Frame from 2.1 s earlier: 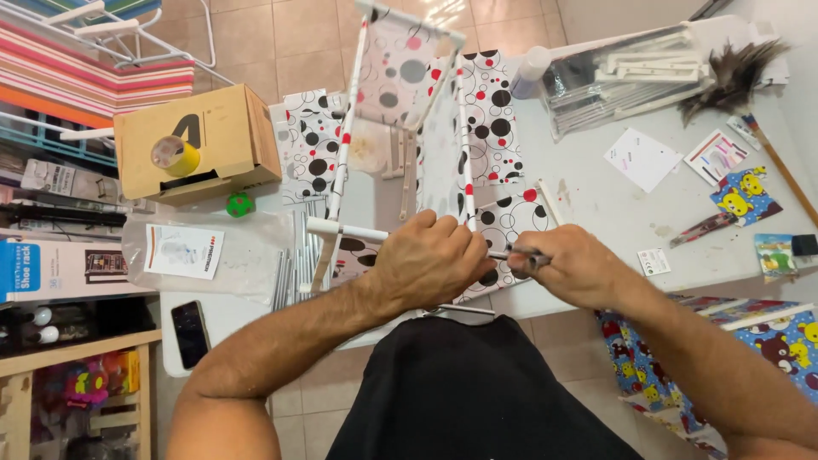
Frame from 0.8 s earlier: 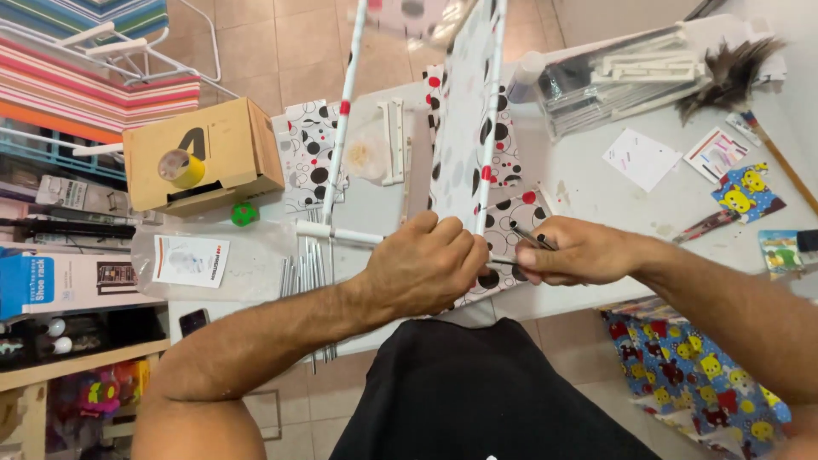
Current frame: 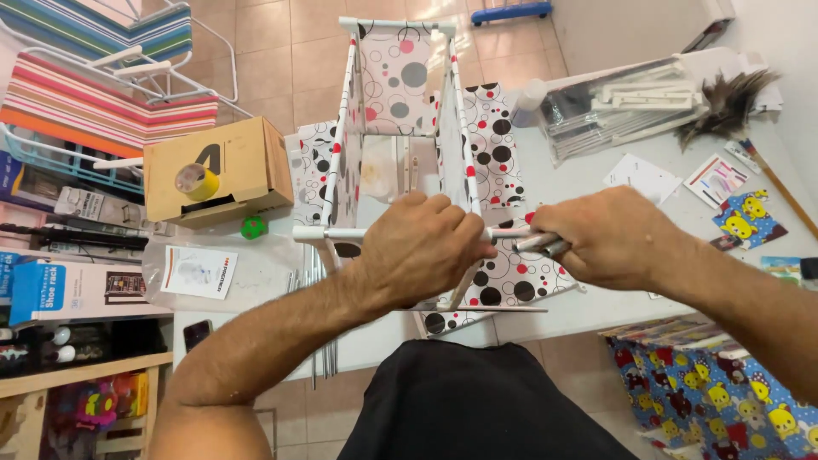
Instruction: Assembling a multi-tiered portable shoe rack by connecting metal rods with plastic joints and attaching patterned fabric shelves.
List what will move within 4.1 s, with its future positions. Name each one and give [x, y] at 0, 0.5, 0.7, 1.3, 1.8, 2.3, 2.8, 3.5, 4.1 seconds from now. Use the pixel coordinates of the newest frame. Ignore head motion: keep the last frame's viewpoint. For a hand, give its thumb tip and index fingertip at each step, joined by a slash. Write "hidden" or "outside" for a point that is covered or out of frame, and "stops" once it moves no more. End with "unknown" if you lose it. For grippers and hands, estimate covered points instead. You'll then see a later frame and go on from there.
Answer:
polka-dot fabric shoe rack frame: [399, 166] [421, 191] [416, 213] [438, 244] outside outside outside [45, 450] [309, 291]
bunch of short metal rods: [547, 243] [608, 254] [569, 271] [650, 229] [516, 280] [389, 293] [316, 306] [309, 295] [309, 295]
single metal rod: [505, 309] [525, 337] [524, 361] [595, 352] outside outside outside outside [459, 339]
left hand: [502, 248]/[461, 240] [510, 264]/[466, 259] [528, 276]/[482, 271] [528, 258]/[490, 272] outside unknown
right hand: [526, 239]/[563, 239] [525, 261]/[563, 251] [546, 270]/[575, 268] [606, 229]/[612, 236] [506, 263]/[503, 260] [378, 295]/[378, 291] [315, 309]/[328, 292] [256, 382]/[260, 367] [445, 348]/[489, 342]

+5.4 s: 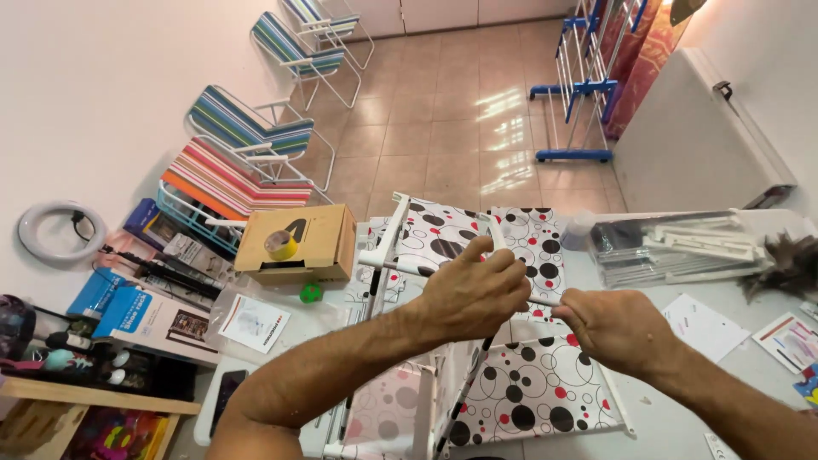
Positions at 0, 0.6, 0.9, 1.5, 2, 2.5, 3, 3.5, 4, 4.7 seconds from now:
polka-dot fabric shoe rack frame: [428, 319] [416, 279] [377, 336] [168, 417] [96, 407] [187, 291] [434, 352] [446, 379] [440, 328] [436, 315]
single metal rod: [557, 304] [556, 300] [614, 249] [433, 385] [340, 400] hidden hidden hidden hidden hidden
left hand: [521, 291]/[509, 292] [518, 281]/[502, 287] [421, 240]/[409, 245] outside [68, 454]/[42, 459] [192, 340]/[189, 334] outside/[458, 454] [478, 333]/[468, 322] [454, 395]/[447, 399] [465, 449]/[462, 435]
right hand: [555, 311]/[584, 326] [547, 304]/[582, 320] [625, 239]/[648, 277] [421, 355]/[426, 365] [342, 369]/[352, 366] [417, 339]/[415, 339] [500, 300]/[504, 285] [487, 327]/[482, 313] [450, 402]/[468, 395] [492, 299]/[513, 291]

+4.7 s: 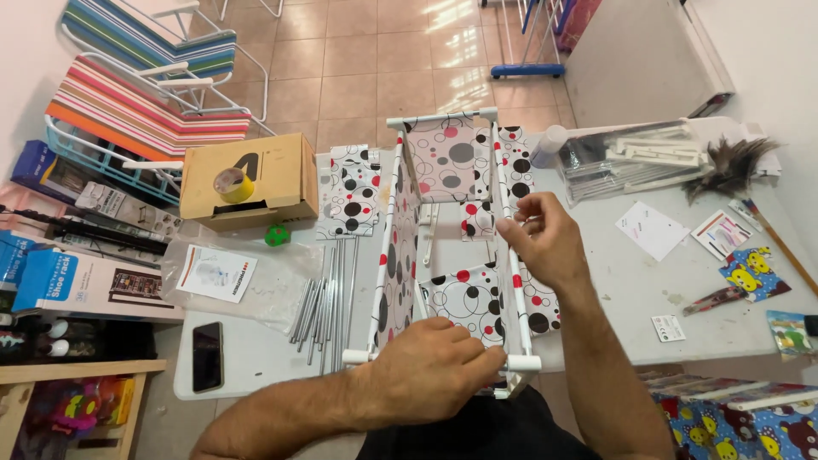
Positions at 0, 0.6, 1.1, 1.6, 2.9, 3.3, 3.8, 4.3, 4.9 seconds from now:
polka-dot fabric shoe rack frame: [447, 249] [422, 259] [452, 235] [452, 247] [463, 255] [462, 247] [433, 260] [453, 196] [477, 237]
left hand: [493, 372]/[487, 360] [421, 118]/[418, 101] [498, 298]/[489, 290] [494, 360]/[472, 356] [486, 318]/[474, 317] [482, 343]/[467, 340] [480, 124]/[480, 105] [493, 140]/[471, 143] [502, 319]/[473, 308]
right hand: [500, 227]/[516, 216] [484, 265]/[497, 267] [481, 320]/[508, 299] [482, 381]/[508, 360] [491, 328]/[515, 322] [496, 336]/[516, 342] [460, 432]/[495, 414] [509, 300]/[529, 249] [479, 315]/[502, 308]

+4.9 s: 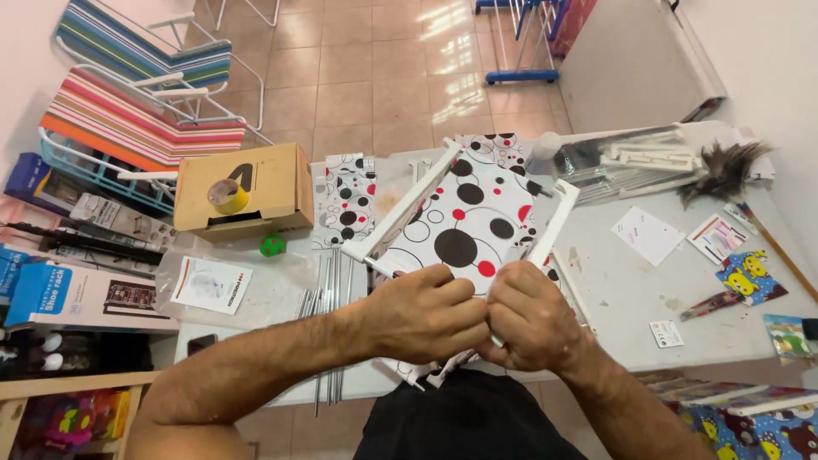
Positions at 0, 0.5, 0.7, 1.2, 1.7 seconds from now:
polka-dot fabric shoe rack frame: [467, 249] [502, 253] [504, 258] [495, 266] [497, 263]
left hand: [492, 334]/[463, 322] [510, 359]/[482, 362] [506, 361]/[481, 366] [481, 375]/[469, 376] [485, 373]/[464, 371]
right hand: [469, 329]/[493, 321] [501, 374]/[540, 371] [503, 383]/[540, 375] [486, 404]/[521, 384] [483, 396]/[520, 380]

